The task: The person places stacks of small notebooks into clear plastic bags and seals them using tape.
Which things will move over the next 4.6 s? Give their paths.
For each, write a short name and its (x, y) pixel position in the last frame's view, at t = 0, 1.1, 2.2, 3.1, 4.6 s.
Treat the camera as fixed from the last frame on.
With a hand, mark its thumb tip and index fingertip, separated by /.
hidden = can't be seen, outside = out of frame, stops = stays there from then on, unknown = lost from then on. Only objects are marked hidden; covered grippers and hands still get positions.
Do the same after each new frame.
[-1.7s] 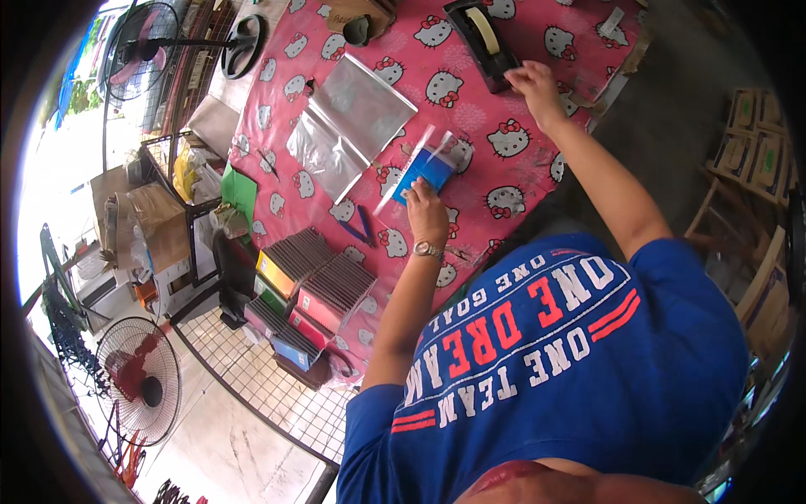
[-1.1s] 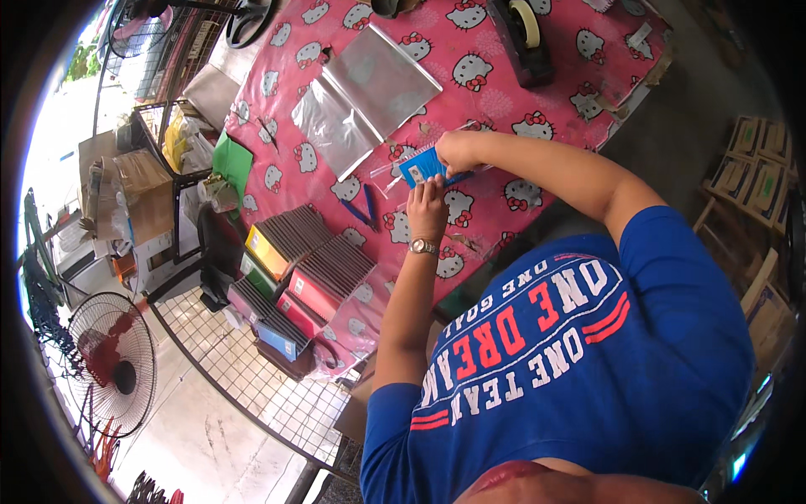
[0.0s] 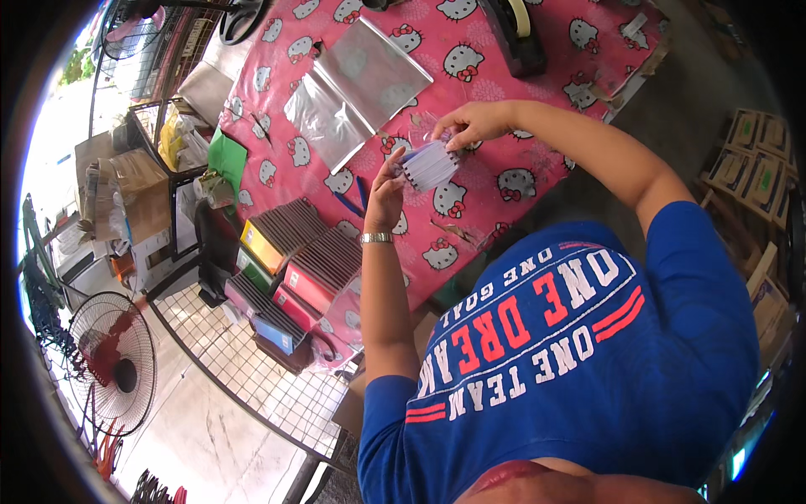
plastic-wrapped pack of small notebooks: (428, 165) (424, 164) (438, 173) (400, 197) (449, 191)
left hand: (404, 181)/(406, 149) (425, 177)/(417, 173) (423, 177)/(423, 157) (437, 225)/(430, 212) (429, 180)/(428, 168)
right hand: (452, 149)/(434, 141) (437, 164)/(440, 161) (427, 167)/(430, 145) (433, 201)/(395, 148) (453, 180)/(451, 169)

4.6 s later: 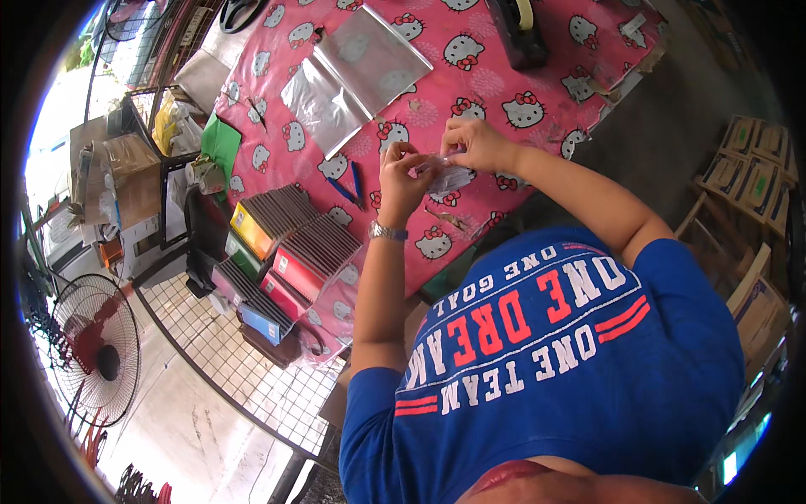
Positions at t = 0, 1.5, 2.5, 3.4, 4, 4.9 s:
plastic-wrapped pack of small notebooks: (446, 176) (438, 186) (443, 171) (443, 145) outside outside
left hand: (425, 164)/(425, 152) (436, 186)/(428, 175) (424, 161)/(429, 151) (421, 136)/(415, 124) unknown
right hand: (450, 164)/(448, 154) (441, 173)/(417, 144) (536, 76)/(535, 77) (470, 168)/(460, 125) outside outside

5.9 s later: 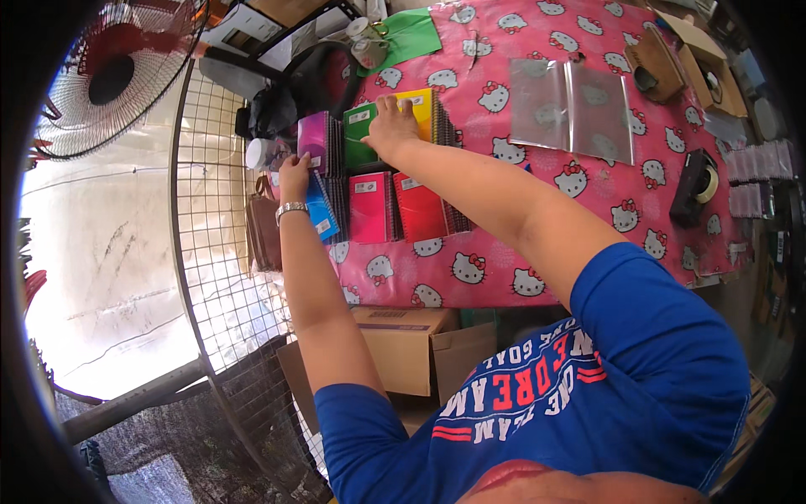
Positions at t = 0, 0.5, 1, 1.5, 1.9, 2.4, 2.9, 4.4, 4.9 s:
stack of assorted spiral notebooks: (363, 129) (405, 117) (395, 141) (399, 222) (391, 308) (380, 312) (401, 319) (556, 221) (556, 221)
purple spiral notebook: (314, 140) (311, 135) (365, 235) (376, 269) hidden hidden hidden hidden hidden
pink spiral notebook: (369, 208) (369, 208) (369, 208) (369, 208) (360, 211) (347, 214) (398, 326) hidden hidden
left hand: (308, 155)/(303, 161) (329, 143)/(310, 131) (346, 243)/(353, 231) (385, 285)/(363, 268) (364, 319)/(369, 296) (351, 323)/(361, 300) (375, 331)/(379, 302) (542, 236)/(535, 212) (549, 236)/(554, 208)
right hand: (367, 143)/(381, 122) (400, 122)/(421, 112) (404, 144)/(421, 119) (404, 226)/(410, 189) (358, 207)/(372, 174) (338, 199)/(345, 183) (330, 241)/(329, 196) (560, 261)/(568, 197) (566, 221)/(567, 204)

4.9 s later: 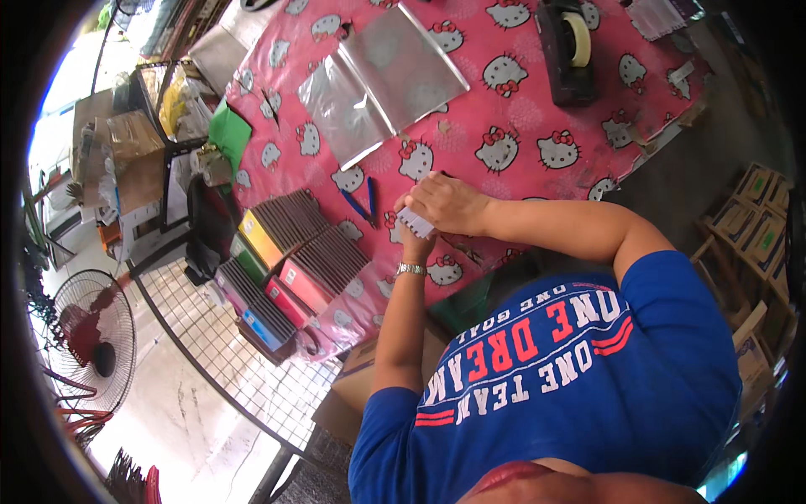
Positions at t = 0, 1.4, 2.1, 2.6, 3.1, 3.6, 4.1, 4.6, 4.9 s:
stack of assorted spiral notebooks: (421, 214) (543, 125) (469, 174) (470, 177) (479, 178) (479, 178) (479, 178) (479, 170) (471, 172)
clear plastic bag: hidden (498, 198) (483, 200) (460, 190) (476, 173) (466, 171) (477, 156) (485, 152) (476, 155)
blue spiral notebook: hidden (541, 148) (468, 178) (467, 180) (479, 178) (479, 178) (479, 178) (479, 170) (471, 172)
left hand: (444, 212)/(427, 188) (486, 233)/(485, 221) (498, 244)/(497, 239) (446, 220)/(447, 217) (463, 184)/(454, 181) (461, 173)/(424, 141) (460, 179)/(444, 172) (462, 188)/(459, 188) (465, 193)/(459, 191)
right hand: (427, 210)/(416, 196) (538, 121)/(569, 86) (463, 148)/(500, 140) (493, 203)/(480, 179) (468, 160)/(460, 151) (454, 152)/(444, 146) (517, 145)/(510, 133) (476, 235)/(467, 188) (484, 222)/(474, 178)

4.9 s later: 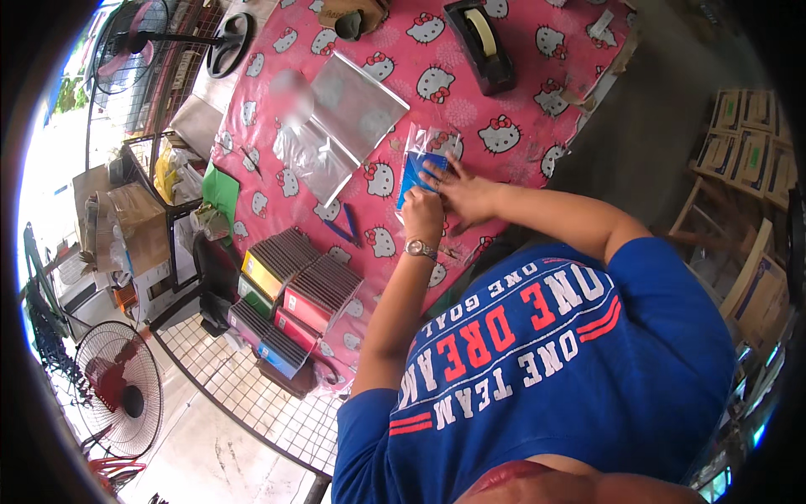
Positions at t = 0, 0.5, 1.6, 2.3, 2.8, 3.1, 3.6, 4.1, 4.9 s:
stack of assorted spiral notebooks: (424, 179) (422, 179) (417, 189) (430, 209) (434, 211) (439, 211) (431, 210) (430, 211) (438, 212)
clear plastic bag: (427, 164) (427, 165) (421, 187) (432, 202) (433, 206) (437, 207) (430, 206) (431, 209) (441, 209)
left hand: (427, 199)/(422, 199) (442, 201)/(415, 191) (431, 216)/(423, 197) (412, 228)/(404, 201) (416, 206)/(413, 192) (432, 235)/(430, 212) (433, 218)/(423, 216) (424, 217)/(413, 199) (431, 222)/(427, 196)
right hand: (447, 220)/(428, 184) (502, 66)/(501, 70) (440, 176)/(425, 155) (452, 180)/(431, 179) (436, 197)/(427, 191) (464, 214)/(441, 206) (431, 202)/(435, 192) (504, 69)/(504, 75) (442, 193)/(453, 173)

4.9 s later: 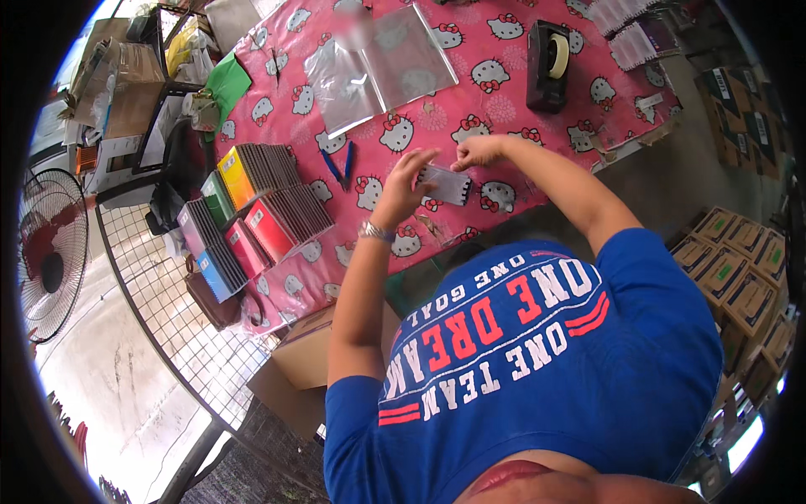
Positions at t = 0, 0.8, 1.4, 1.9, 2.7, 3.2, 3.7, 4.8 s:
stack of assorted spiral notebooks: (445, 185) (434, 180) (433, 184) (434, 182) (424, 180) (433, 180) (438, 185) (666, 33)
clear plastic bag: (445, 185) (434, 177) (432, 180) (432, 179) (422, 177) (433, 180) (438, 185) (666, 33)
left hand: (435, 191)/(443, 165) (423, 198)/(410, 164) (407, 182)/(420, 163) (414, 170)/(423, 153) (424, 189)/(414, 185) (421, 184)/(421, 164) (424, 179)/(430, 167) (440, 151)/(449, 138)
right hand: (452, 171)/(468, 160) (449, 198)/(445, 142) (446, 179)/(431, 153) (441, 175)/(439, 163) (432, 179)/(438, 175) (553, 94)/(551, 99) (429, 168)/(437, 155) (689, 42)/(677, 52)

